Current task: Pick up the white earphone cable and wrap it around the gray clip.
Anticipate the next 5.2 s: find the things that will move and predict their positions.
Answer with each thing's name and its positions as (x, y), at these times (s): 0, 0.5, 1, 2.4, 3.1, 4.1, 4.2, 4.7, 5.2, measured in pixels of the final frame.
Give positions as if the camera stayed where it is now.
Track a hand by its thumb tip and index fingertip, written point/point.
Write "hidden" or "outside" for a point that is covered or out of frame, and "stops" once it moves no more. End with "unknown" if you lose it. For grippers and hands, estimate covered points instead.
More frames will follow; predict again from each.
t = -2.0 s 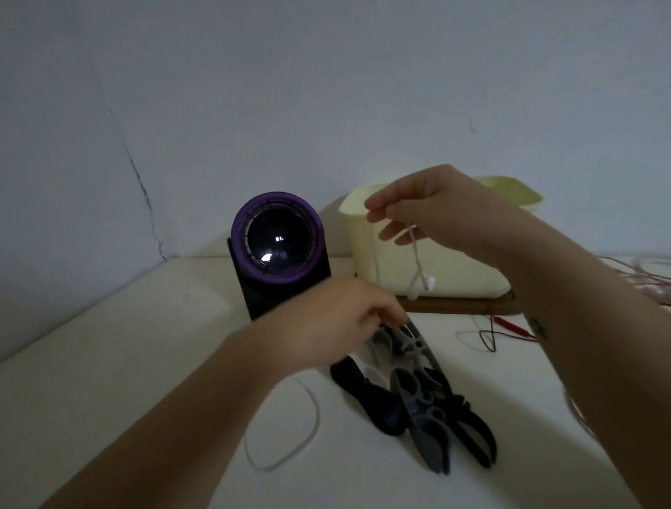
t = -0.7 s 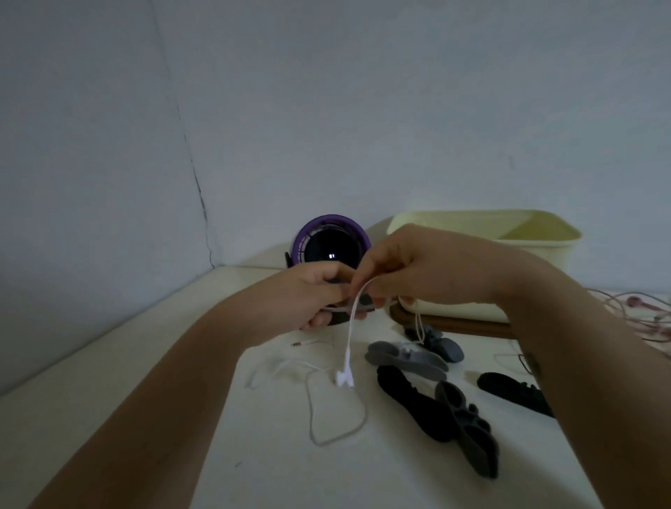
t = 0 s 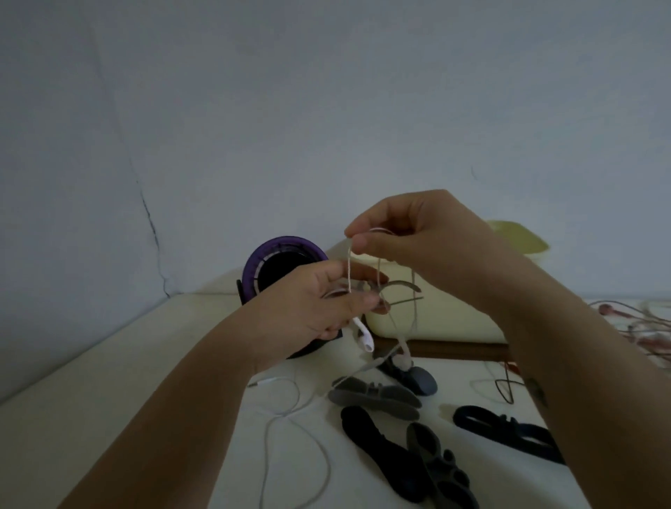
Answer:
white wired earphones: (367, 320) (369, 324) (315, 278) (332, 265) (319, 269) (315, 259) (320, 257) (319, 255) (331, 252)
gray cable clip: (376, 296) (378, 318) (312, 262) (319, 251) (313, 252) (307, 246) (309, 246) (310, 244) (324, 247)
left hand: (377, 298)/(391, 283) (382, 317)/(396, 307) (306, 252)/(322, 265) (313, 242)/(322, 246) (309, 237)/(323, 250) (304, 232)/(314, 229) (305, 232)/(319, 230) (299, 235)/(326, 237) (320, 239)/(340, 231)
right hand: (348, 239)/(344, 237) (357, 226)/(355, 222) (367, 227)/(364, 244) (314, 273)/(322, 266) (323, 273)/(310, 260) (306, 274)/(314, 258) (311, 270)/(325, 247) (313, 268)/(311, 243) (328, 256)/(324, 249)

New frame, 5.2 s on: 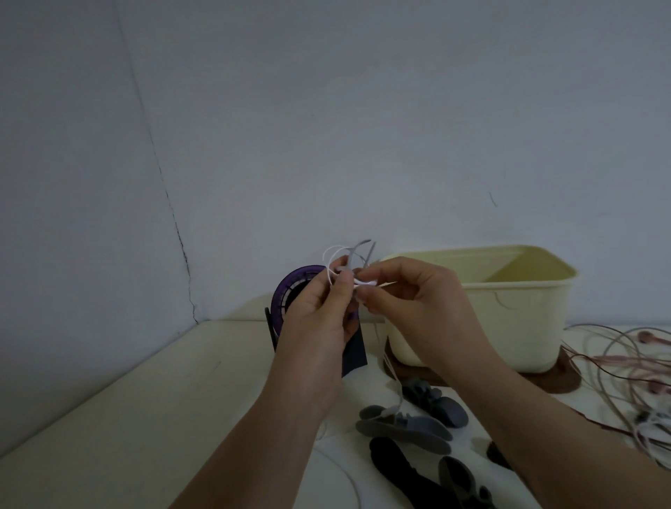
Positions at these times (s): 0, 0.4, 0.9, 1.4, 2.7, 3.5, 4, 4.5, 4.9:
white wired earphones: (358, 282) (352, 285) (351, 296) (370, 376) (337, 307) (354, 276) (362, 273) (359, 272) (356, 273)
gray cable clip: (350, 277) (345, 280) (345, 280) (376, 371) (335, 286) (342, 271) stops
left hand: (347, 270)/(366, 262) (353, 273)/(356, 270) (348, 275)/(359, 279) (385, 378)/(393, 366) (339, 288)/(348, 286) (334, 262)/(345, 258) (344, 267)/(361, 265) (336, 268)/(350, 262) (335, 269)/(345, 260)
right hand: (355, 287)/(351, 280) (352, 287)/(346, 282) (365, 265)/(360, 257) (378, 341)/(358, 325) (358, 304)/(362, 325) (344, 282)/(354, 257) (351, 285)/(351, 265) (357, 275)/(350, 262) (361, 269)/(351, 257)

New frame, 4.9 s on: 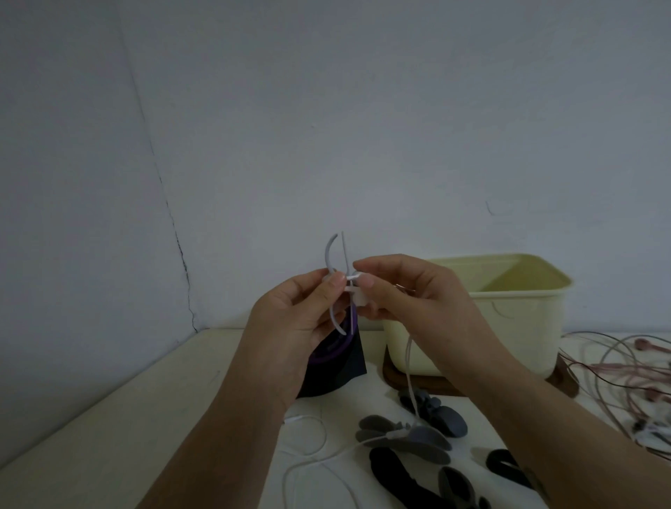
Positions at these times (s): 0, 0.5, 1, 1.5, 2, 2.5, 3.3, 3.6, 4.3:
white wired earphones: (354, 284) (353, 286) (358, 276) (358, 274) (325, 280) (402, 318) (341, 283) (381, 317) (408, 330)
gray cable clip: (340, 283) (345, 284) (349, 277) (341, 274) (312, 285) (388, 307) (326, 286) (367, 308) (393, 324)
left hand: (334, 280)/(344, 270) (340, 281)/(347, 271) (351, 280)/(352, 266) (333, 275)/(346, 264) (309, 276)/(320, 274) (387, 311)/(380, 290) (323, 282)/(338, 272) (368, 311)/(364, 293) (392, 325)/(393, 306)
right hand: (359, 280)/(350, 269) (359, 285)/(355, 284) (359, 274)/(358, 272) (385, 272)/(381, 275) (334, 335)/(320, 334) (403, 247)/(414, 259) (340, 328)/(361, 356) (375, 284)/(376, 300) (414, 254)/(413, 262)

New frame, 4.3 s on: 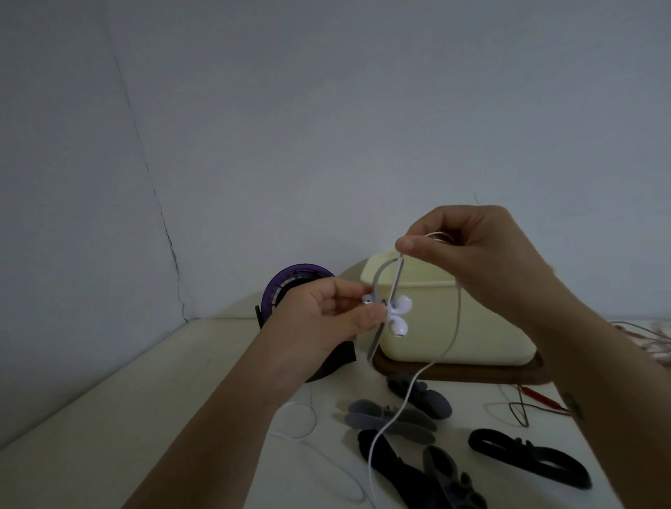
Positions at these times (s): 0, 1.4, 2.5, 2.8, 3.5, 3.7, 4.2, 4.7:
white wired earphones: (396, 315) (440, 347) (528, 306) (500, 278) (438, 290) (469, 311) (501, 331) (454, 255)
gray cable clip: (382, 310) (421, 352) (509, 302) (489, 279) (422, 289) (452, 308) (483, 326) (448, 268)
left hand: (381, 310)/(382, 293) (431, 339)/(428, 341) (511, 308)/(503, 289) (490, 284)/(502, 268) (431, 289)/(422, 277) (458, 311)/(450, 294) (485, 335)/(482, 304) (448, 272)/(465, 263)
right hand: (403, 241)/(401, 249) (432, 354)/(462, 385) (553, 242)/(530, 252) (466, 272)/(458, 287) (446, 303)/(451, 326) (482, 282)/(494, 285) (530, 267)/(499, 273) (450, 286)/(446, 314)

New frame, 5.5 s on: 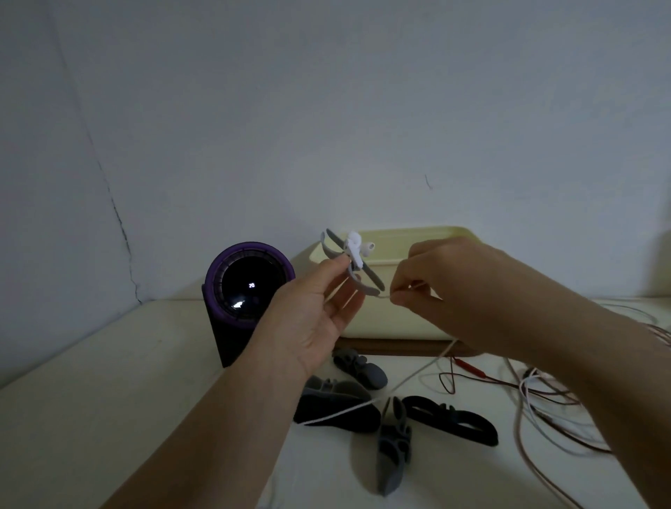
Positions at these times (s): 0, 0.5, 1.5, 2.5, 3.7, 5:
white wired earphones: (356, 250) (386, 280) (429, 289) (397, 274) (376, 266) (358, 237)
gray cable clip: (351, 262) (379, 278) (413, 284) (385, 272) (362, 266) (350, 247)
left hand: (355, 258)/(364, 258) (383, 278)/(378, 270) (400, 297)/(422, 271) (389, 279)/(384, 264) (372, 264)/(362, 253) (345, 248)/(349, 242)
right hand: (383, 280)/(383, 292) (387, 264)/(383, 274) (406, 249)/(401, 270) (410, 226)/(408, 255) (378, 271)/(386, 300) (380, 280)/(374, 292)

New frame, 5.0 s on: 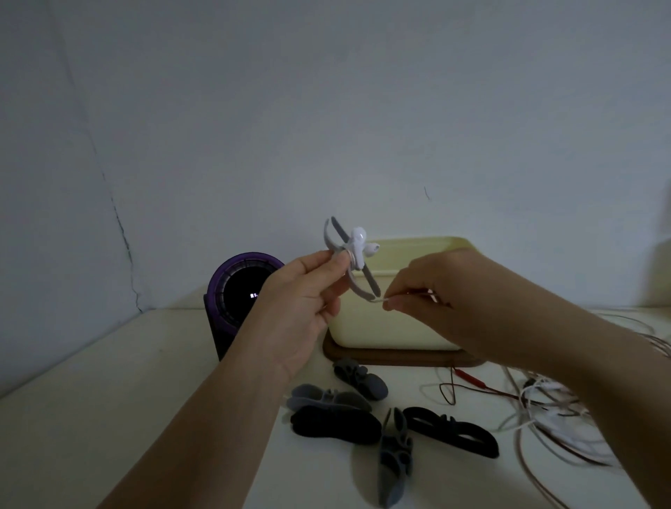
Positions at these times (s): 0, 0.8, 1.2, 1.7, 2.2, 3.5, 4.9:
white wired earphones: (360, 249) (434, 305) (419, 250) (358, 258) (433, 304) (382, 270) (382, 279)
gray cable clip: (351, 259) (418, 304) (406, 257) (349, 263) (417, 301) (370, 273) (371, 283)
left hand: (347, 259)/(351, 254) (421, 313)/(417, 292) (412, 266)/(411, 245) (355, 263)/(351, 255) (425, 315)/(420, 290) (377, 270)/(368, 259) (378, 275)/(368, 264)
right hand: (381, 292)/(375, 303) (432, 246)/(436, 252) (391, 272)/(394, 303) (378, 287)/(371, 300) (440, 230)/(436, 241) (396, 270)/(400, 295) (387, 275)/(383, 289)

